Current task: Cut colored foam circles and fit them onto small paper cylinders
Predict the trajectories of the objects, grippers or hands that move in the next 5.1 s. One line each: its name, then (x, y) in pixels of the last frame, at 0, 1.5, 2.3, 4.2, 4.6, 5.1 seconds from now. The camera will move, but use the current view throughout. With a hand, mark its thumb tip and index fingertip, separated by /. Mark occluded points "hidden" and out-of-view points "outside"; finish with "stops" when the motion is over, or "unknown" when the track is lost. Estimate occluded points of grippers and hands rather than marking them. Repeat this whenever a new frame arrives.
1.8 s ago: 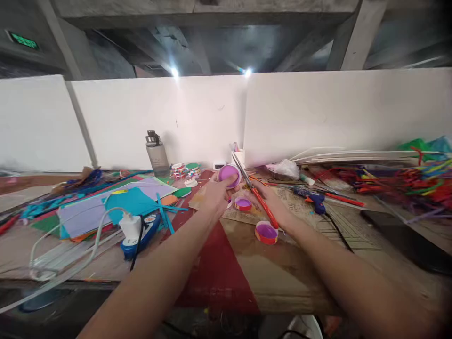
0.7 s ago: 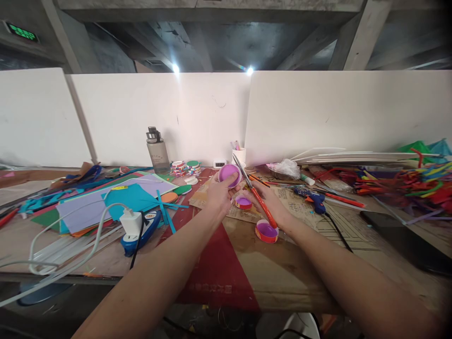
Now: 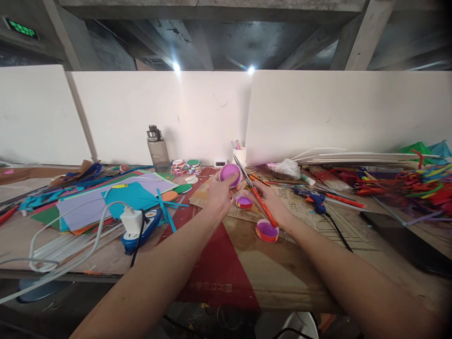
scissors with red and yellow handles: (254, 189) (257, 187) (257, 187) (263, 186) (267, 196) (277, 197)
wide white cylinder with purple foam: (230, 174) (230, 172) (230, 172) (235, 174) (236, 197) (235, 221)
left hand: (242, 172)/(232, 170) (244, 173)/(234, 166) (244, 173)/(233, 166) (239, 176)/(233, 173) (244, 191)/(242, 190) (241, 191)/(238, 190)
right hand: (242, 191)/(244, 194) (244, 192)/(249, 194) (245, 191)/(249, 194) (251, 185)/(252, 188) (267, 201)/(269, 199) (253, 196)/(254, 188)

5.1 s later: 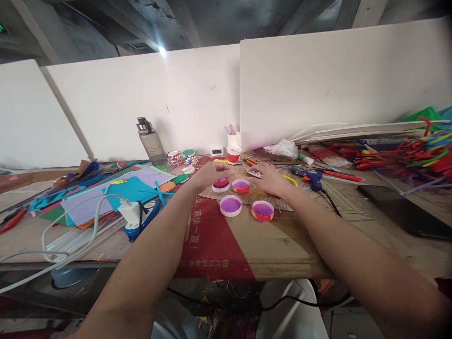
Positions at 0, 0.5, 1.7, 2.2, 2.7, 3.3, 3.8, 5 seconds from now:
red cylinder with purple foam: (263, 211) (263, 211) (263, 211) (263, 211) (263, 211) (263, 211) (263, 211) (261, 190)
red cylinder with purple foam: (241, 186) hidden hidden (250, 184) stops
left hand: (234, 176)/(232, 176) (228, 186)/(224, 172) (218, 187)/(215, 178) (215, 174)/(211, 182) (213, 172)/(214, 171) (212, 171)/(213, 173) unknown

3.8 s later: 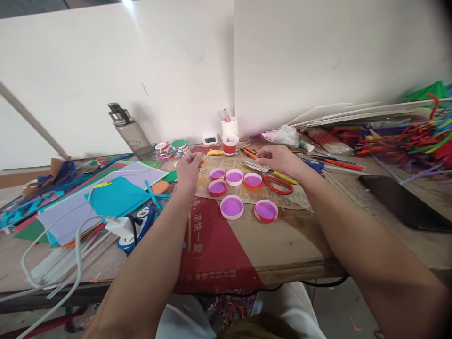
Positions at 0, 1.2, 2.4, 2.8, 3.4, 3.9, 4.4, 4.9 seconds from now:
red cylinder with purple foam: (266, 211) (264, 190) (211, 158) (207, 165) (201, 176) (201, 176) (197, 176) (197, 176)
red cylinder with purple foam: (253, 181) (253, 181) (253, 181) (253, 181) (249, 183) (252, 184) (247, 172) (238, 170)
right hand: (255, 161)/(256, 162) (264, 203)/(259, 186) (243, 171)/(245, 160) (249, 170)/(247, 166) (255, 190)/(255, 191) (256, 191)/(252, 177) (248, 183)/(246, 169) (235, 184)/(235, 161)

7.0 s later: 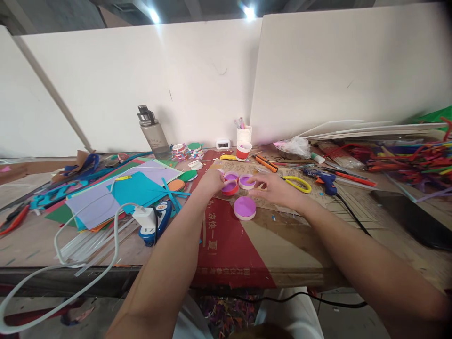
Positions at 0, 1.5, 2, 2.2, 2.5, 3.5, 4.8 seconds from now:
red cylinder with purple foam: (230, 187) (249, 178) (251, 180) (251, 179) (250, 181) (253, 183) (253, 184)
left hand: (230, 185)/(221, 183) (208, 154)/(205, 157) (213, 155)/(211, 157) (216, 156)/(214, 159) (222, 158)/(219, 160) (225, 179)/(220, 169) (240, 185)/(237, 176)
right hand: (248, 193)/(244, 186) (247, 185)/(246, 170) (249, 187)/(248, 175) (250, 187)/(247, 174) (249, 188)/(246, 175) (251, 193)/(250, 178) (247, 193)/(248, 179)

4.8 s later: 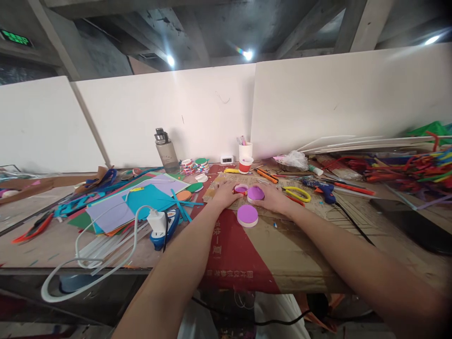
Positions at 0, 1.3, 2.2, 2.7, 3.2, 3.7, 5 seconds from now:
scissors with red and yellow handles: (288, 192) (288, 192) (288, 192) (288, 192) (280, 189) (270, 172) (259, 179)
red cylinder with purple foam: (256, 193) (257, 179) (260, 177) (261, 198) stops
white cylinder with purple foam: (254, 197) (250, 178) (251, 175) (236, 171) (233, 172) (230, 168) (237, 164)
left hand: (244, 195)/(241, 187) (249, 170)/(257, 169) (255, 170)/(258, 170) (228, 159)/(236, 165) (229, 163)/(232, 167) (221, 159)/(231, 163) (231, 161)/(230, 153)
right hand: (251, 202)/(251, 189) (252, 189)/(257, 169) (252, 186)/(259, 167) (257, 208)/(259, 190) (282, 193)/(281, 190) (271, 181)/(266, 165) (262, 186)/(255, 176)

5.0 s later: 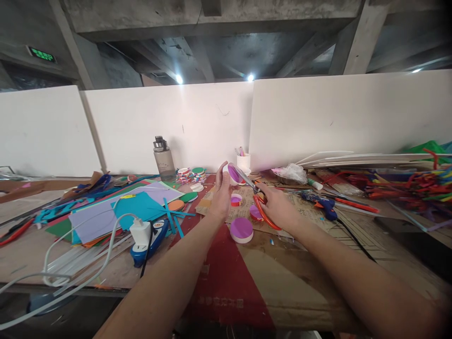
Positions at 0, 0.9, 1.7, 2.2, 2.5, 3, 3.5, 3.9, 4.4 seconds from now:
white cylinder with purple foam: (233, 174) (233, 176) (229, 174) (231, 176) (228, 176) (229, 183) (226, 184) (227, 179) (229, 183)
left hand: (226, 170)/(226, 163) (224, 167)/(232, 169) (215, 161)/(234, 168) (218, 162)/(237, 172) (212, 160)/(235, 172) (215, 163)/(232, 177) (213, 163)/(232, 179) (212, 162)/(228, 171) (218, 166)/(233, 176)

